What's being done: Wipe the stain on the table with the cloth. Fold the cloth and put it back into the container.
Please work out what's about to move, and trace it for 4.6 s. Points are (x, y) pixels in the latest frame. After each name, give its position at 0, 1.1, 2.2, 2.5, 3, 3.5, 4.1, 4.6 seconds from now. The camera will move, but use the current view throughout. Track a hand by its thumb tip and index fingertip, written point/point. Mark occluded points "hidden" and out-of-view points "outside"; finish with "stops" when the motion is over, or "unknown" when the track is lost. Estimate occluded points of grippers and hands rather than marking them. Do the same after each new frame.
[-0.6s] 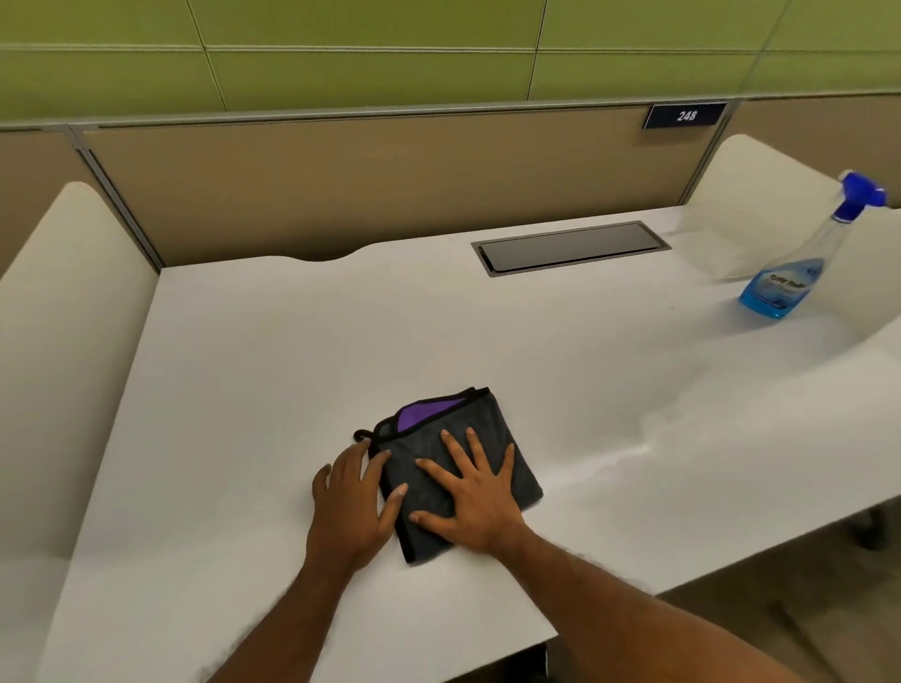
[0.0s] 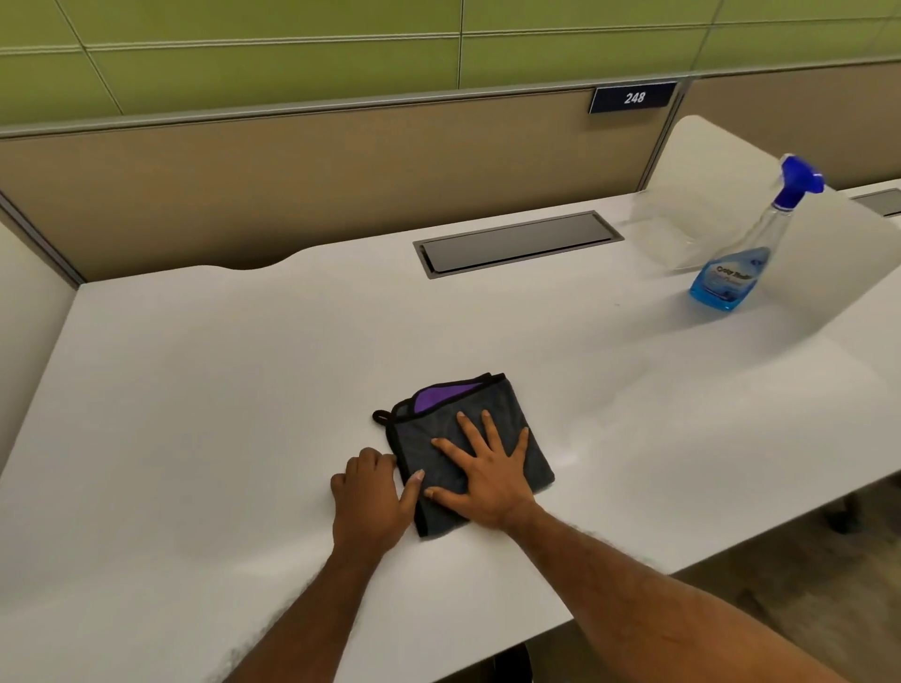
dark grey and purple cloth: (465, 451) (465, 452) (509, 355) (545, 345) (639, 295) (657, 270) (689, 166) (693, 162)
left hand: (416, 470)/(394, 471) (431, 460)/(391, 448) (447, 362)/(450, 340) (495, 335)/(493, 320) (607, 263)/(596, 260) (638, 230)/(622, 232) (662, 129)/(640, 139) (690, 145)/(669, 143)
right hand: (428, 487)/(438, 433) (507, 432)/(517, 427) (579, 349)/(576, 304) (621, 334)/(625, 311) (727, 250)/(719, 242) (745, 225)/(735, 222) (778, 121)/(771, 108) (753, 133)/(752, 125)

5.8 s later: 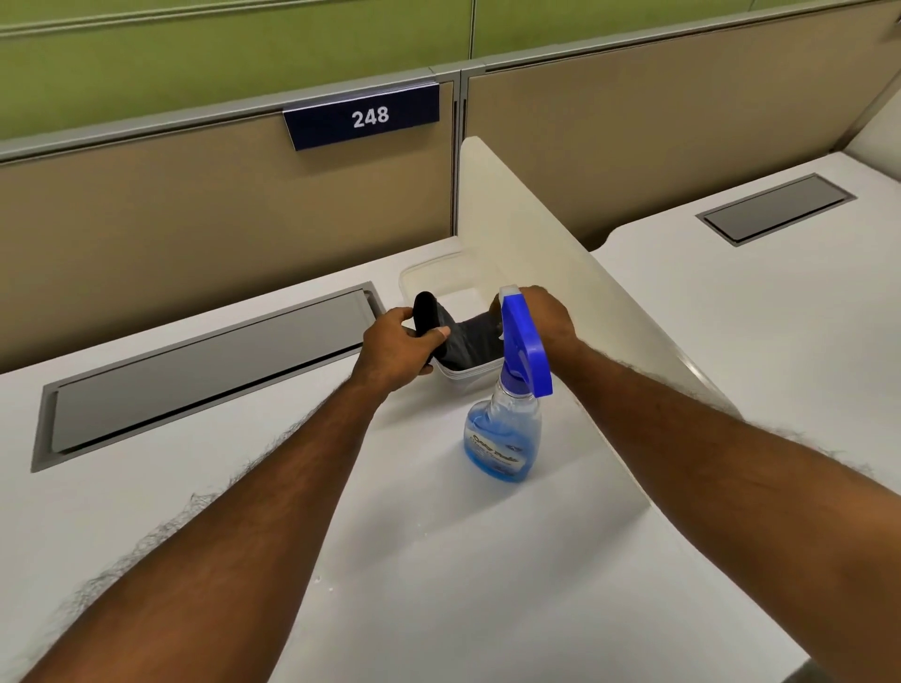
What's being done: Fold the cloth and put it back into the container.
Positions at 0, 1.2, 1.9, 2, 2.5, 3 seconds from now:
blue spray bottle: (508, 408) (510, 412) (478, 233) (469, 233) (456, 254) (457, 252)
left hand: (444, 328)/(413, 309) (378, 470)/(355, 447) (461, 358)/(415, 345) (460, 353)/(418, 343) (467, 360)/(437, 341) (454, 363)/(418, 348)
right hand: (498, 321)/(504, 324) (485, 393)/(495, 377) (456, 218)/(457, 205) (450, 220)/(449, 207) (439, 242)/(439, 228) (444, 251)/(473, 207)

